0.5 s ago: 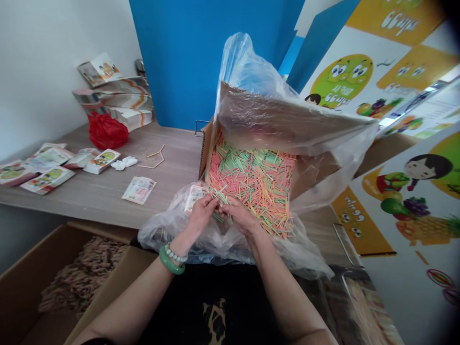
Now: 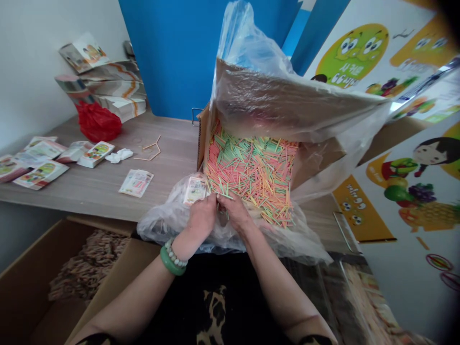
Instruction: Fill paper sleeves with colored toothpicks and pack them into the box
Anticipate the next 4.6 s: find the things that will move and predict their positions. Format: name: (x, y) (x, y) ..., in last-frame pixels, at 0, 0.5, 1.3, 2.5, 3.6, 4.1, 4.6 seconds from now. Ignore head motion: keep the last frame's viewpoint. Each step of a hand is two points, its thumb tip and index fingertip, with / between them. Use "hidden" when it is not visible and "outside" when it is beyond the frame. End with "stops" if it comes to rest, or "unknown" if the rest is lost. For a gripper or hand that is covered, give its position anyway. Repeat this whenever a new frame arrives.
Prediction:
small printed sleeve: (195, 191) (195, 191) (195, 191) (195, 191) (196, 192) (208, 194) (223, 209)
bunch of colored toothpicks: (218, 196) (221, 206) (229, 204) (211, 214) (221, 210) (244, 195) (242, 196)
left hand: (213, 202)/(216, 201) (206, 210)/(208, 208) (217, 205)/(221, 203) (196, 191)/(187, 191) (192, 188)/(190, 194) (210, 190)/(209, 193) (230, 204)/(223, 209)
right hand: (218, 196)/(218, 198) (221, 206)/(218, 205) (227, 204)/(224, 203) (214, 217)/(211, 213) (221, 210)/(217, 211) (243, 188)/(240, 190) (243, 187)/(241, 187)

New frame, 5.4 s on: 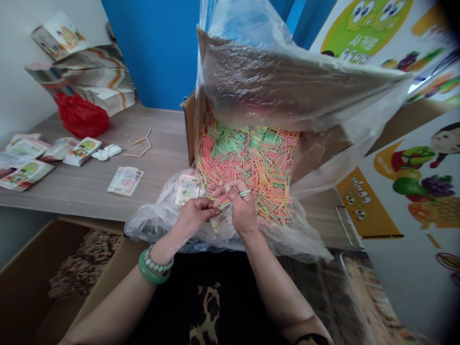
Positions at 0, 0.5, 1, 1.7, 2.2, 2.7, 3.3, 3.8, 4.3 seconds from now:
small printed sleeve: (216, 216) (215, 217) (215, 218) (211, 220) (212, 216) (212, 214) (210, 215) (209, 204) (208, 198)
bunch of colored toothpicks: (231, 197) (232, 198) (231, 197) (224, 197) (231, 192) (234, 192) (234, 189) (231, 189) (221, 193)
left hand: (222, 212)/(212, 216) (222, 215)/(215, 219) (223, 213)/(214, 217) (218, 218)/(211, 225) (220, 208)/(203, 214) (221, 206)/(206, 214) (218, 209)/(207, 214) (215, 194)/(209, 205) (202, 188)/(200, 195)
right hand: (228, 186)/(225, 191) (229, 186)/(228, 189) (228, 188)/(227, 191) (219, 189)/(220, 194) (229, 176)/(230, 181) (235, 175)/(232, 181) (235, 174)/(232, 179) (227, 179)/(226, 183) (214, 192)/(213, 189)

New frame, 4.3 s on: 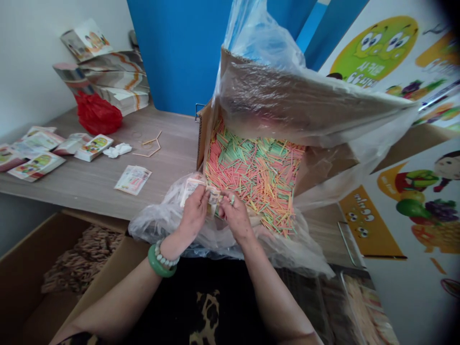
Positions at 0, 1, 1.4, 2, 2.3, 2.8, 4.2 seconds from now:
small printed sleeve: (214, 203) (219, 207) (221, 209) (217, 213) (216, 210) (215, 208) (210, 202)
bunch of colored toothpicks: (228, 199) (239, 198) (241, 195) (236, 194) (232, 197) (240, 194) (227, 192)
left hand: (209, 193)/(207, 200) (216, 201)/(204, 212) (219, 207)/(209, 215) (224, 212)/(210, 218) (219, 208)/(206, 215) (218, 207)/(210, 214) (212, 203)/(203, 208)
right hand: (221, 198)/(220, 195) (239, 189)/(236, 192) (246, 181)/(242, 185) (242, 180)/(236, 186) (231, 185)/(228, 190) (246, 181)/(242, 185) (237, 183)/(235, 186)

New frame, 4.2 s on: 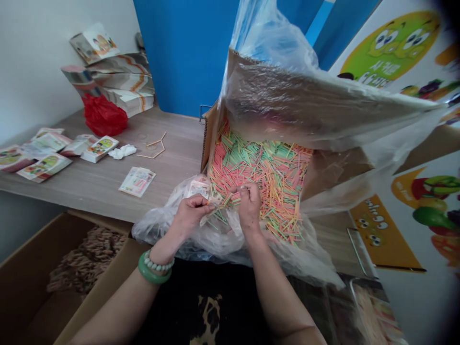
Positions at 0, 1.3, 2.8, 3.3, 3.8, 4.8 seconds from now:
small printed sleeve: (214, 206) (221, 207) (179, 216) (140, 177) (137, 183) (137, 183)
small printed sleeve: (198, 190) (198, 190) (198, 190) (198, 190) (198, 195) (180, 199)
left hand: (217, 207)/(207, 212) (223, 202)/(221, 207) (182, 203)/(184, 205) (145, 175)/(139, 167) (197, 196)/(188, 194) (180, 194)/(177, 189)
right hand: (242, 187)/(240, 190) (222, 189)/(217, 194) (185, 222)/(183, 228) (230, 205)/(224, 202) (232, 190)/(232, 189) (234, 184)/(231, 181)

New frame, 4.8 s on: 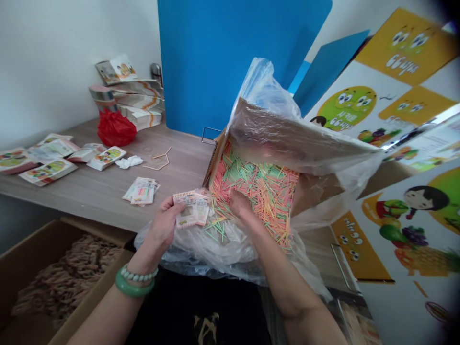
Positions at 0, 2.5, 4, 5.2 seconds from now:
small printed sleeve: (191, 208) (220, 217) (229, 225) (224, 219)
bunch of colored toothpicks: (231, 195) (234, 209) (239, 206) (230, 206)
left hand: (190, 203)/(186, 199) (224, 212)/(218, 217) (232, 224)/(225, 228) (229, 218)/(226, 225)
right hand: (233, 199)/(230, 195) (239, 205)/(237, 206) (244, 198)/(240, 201) (230, 202)/(225, 206)

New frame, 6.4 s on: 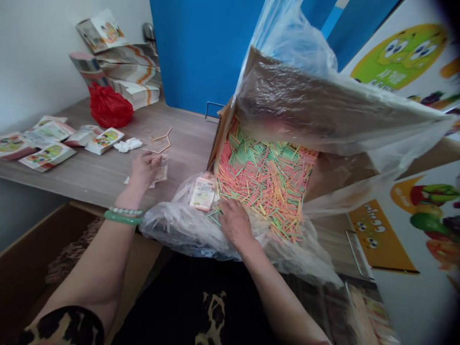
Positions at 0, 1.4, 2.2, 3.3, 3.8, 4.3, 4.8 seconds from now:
small printed sleeve: (203, 194) (203, 194) (203, 194) (203, 194) (199, 188) (198, 184) (210, 187)
left hand: (161, 156)/(160, 157) (204, 221)/(210, 226) (208, 228)/(211, 230) (207, 232)/(215, 232) (203, 192)/(195, 192) (190, 181)/(192, 186) (201, 185)/(197, 180)
right hand: (225, 214)/(219, 211) (227, 210)/(224, 205) (217, 216)/(212, 213) (243, 192)/(238, 192) (238, 185)/(238, 182) (244, 185)/(240, 183) (249, 180)/(244, 175)

